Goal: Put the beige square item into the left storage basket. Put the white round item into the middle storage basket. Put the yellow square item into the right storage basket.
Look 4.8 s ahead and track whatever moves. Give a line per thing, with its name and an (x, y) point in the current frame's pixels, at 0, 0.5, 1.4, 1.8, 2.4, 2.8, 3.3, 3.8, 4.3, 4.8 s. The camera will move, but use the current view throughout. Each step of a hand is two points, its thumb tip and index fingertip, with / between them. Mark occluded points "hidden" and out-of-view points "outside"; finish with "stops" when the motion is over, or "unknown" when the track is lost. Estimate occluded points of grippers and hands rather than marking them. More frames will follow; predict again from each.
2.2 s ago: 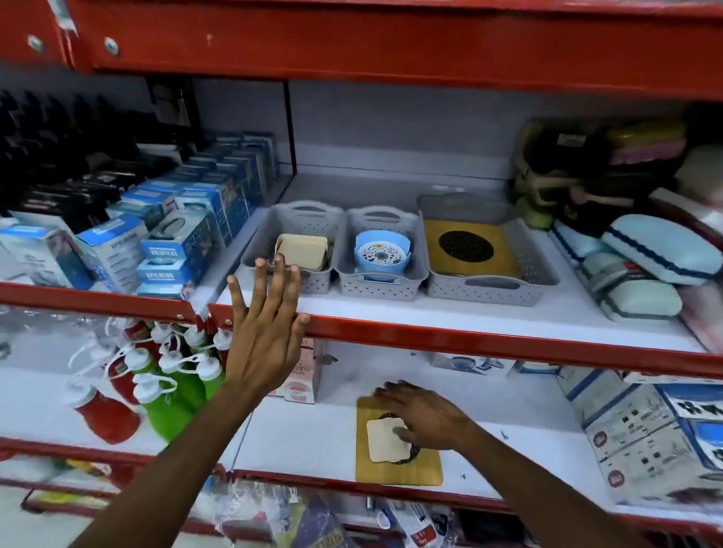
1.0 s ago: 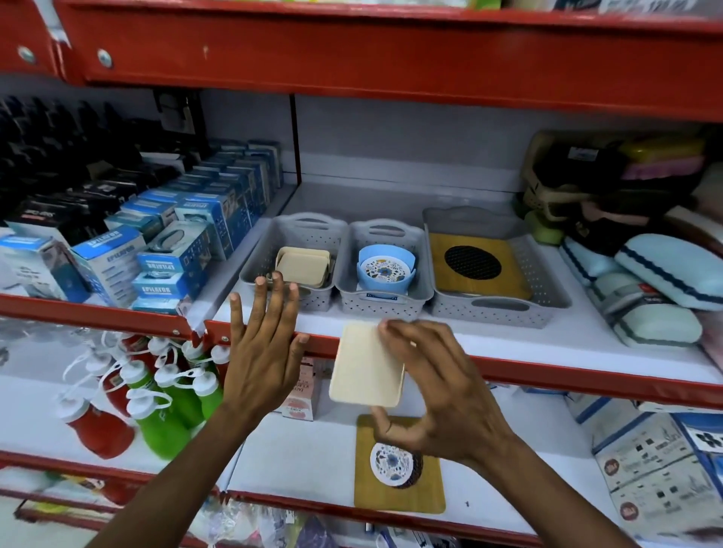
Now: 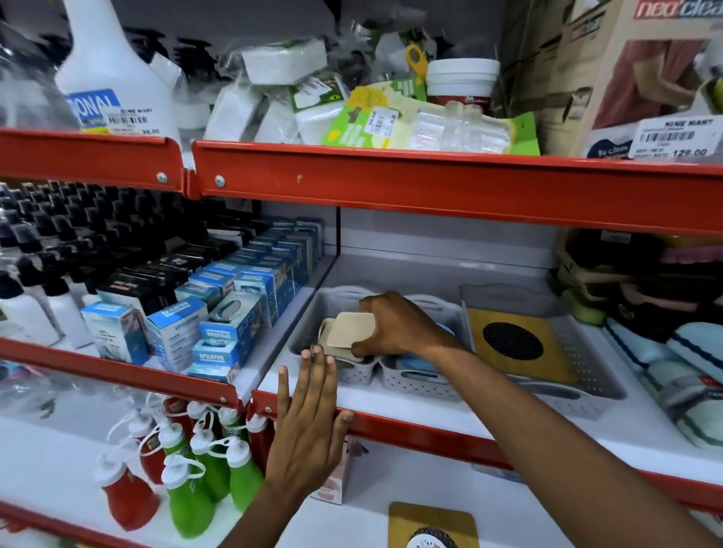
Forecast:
white round patterned coaster: (427, 544) (427, 544) outside outside (441, 431) (440, 386) (434, 334) (428, 339) stops
yellow square trivet with black mesh center: (433, 537) (433, 537) (433, 537) (433, 537) (433, 537) (433, 537) (433, 537) (433, 537) (433, 537) outside
left hand: (344, 406)/(330, 358) (344, 406)/(329, 358) (345, 404)/(326, 356) (346, 404)/(327, 356) (346, 405)/(327, 357) (345, 405)/(327, 358) (345, 404)/(328, 357) (345, 403)/(327, 356) (406, 525)/(401, 465) outside/(396, 532)
right hand: (353, 355)/(366, 328) (365, 353)/(373, 288) outside/(427, 522) outside/(426, 514) (435, 472)/(457, 392) (426, 421)/(455, 357) (418, 346)/(446, 320) (431, 348)/(449, 313) (485, 531)/(464, 490) outside

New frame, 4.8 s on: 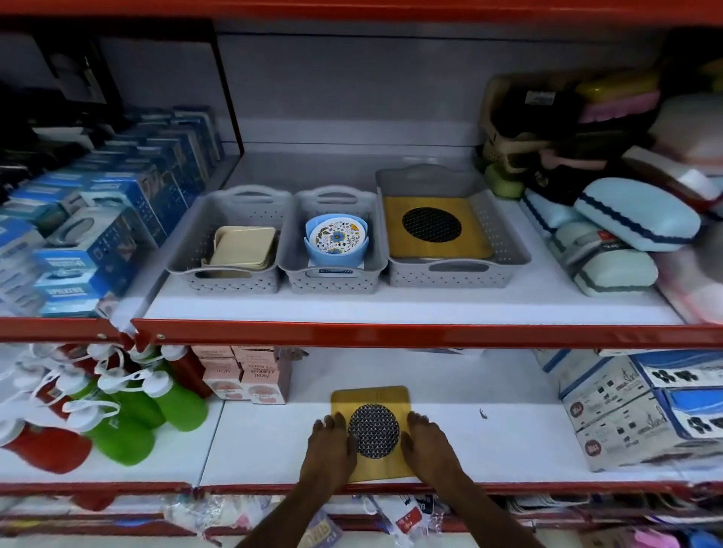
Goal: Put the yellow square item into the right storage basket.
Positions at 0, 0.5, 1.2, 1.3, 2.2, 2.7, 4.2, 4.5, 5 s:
yellow square trivet with black mesh center: (374, 431) (376, 409) (386, 246) (390, 246) (447, 197) (442, 212) (433, 219) stops
left hand: (350, 428)/(337, 415) (328, 412)/(332, 397) (312, 258)/(281, 193) (323, 254)/(299, 191) (437, 217)/(437, 209) (428, 237)/(427, 227) (301, 242)/(326, 244) (267, 213)/(301, 212) (205, 253)/(234, 249)
right hand: (403, 428)/(409, 412) (421, 410)/(424, 393) (472, 252)/(487, 223) (466, 243)/(481, 214) (463, 240)/(441, 227) (473, 237)/(466, 240) (361, 241)/(369, 255) (350, 234)/(347, 243) (262, 247)/(278, 268)

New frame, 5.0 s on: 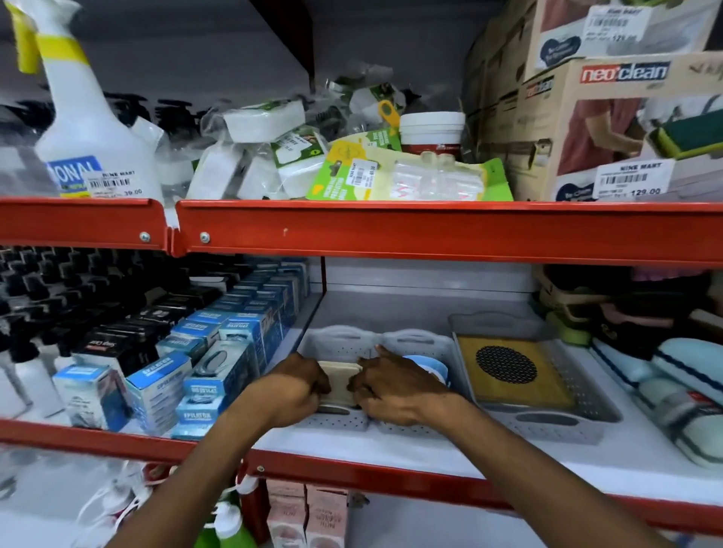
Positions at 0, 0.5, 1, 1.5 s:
small gray perforated basket: (332, 376) (331, 375) (324, 401) (328, 403)
narrow gray perforated basket with blue holder: (420, 379) (419, 380) (418, 406) (423, 410)
left hand: (312, 389)/(332, 385) (336, 413)/(356, 401) (324, 445)/(344, 446) (343, 458)/(356, 440)
right hand: (361, 388)/(370, 407) (405, 419)/(412, 413) (406, 453)/(382, 441) (503, 423)/(487, 410)

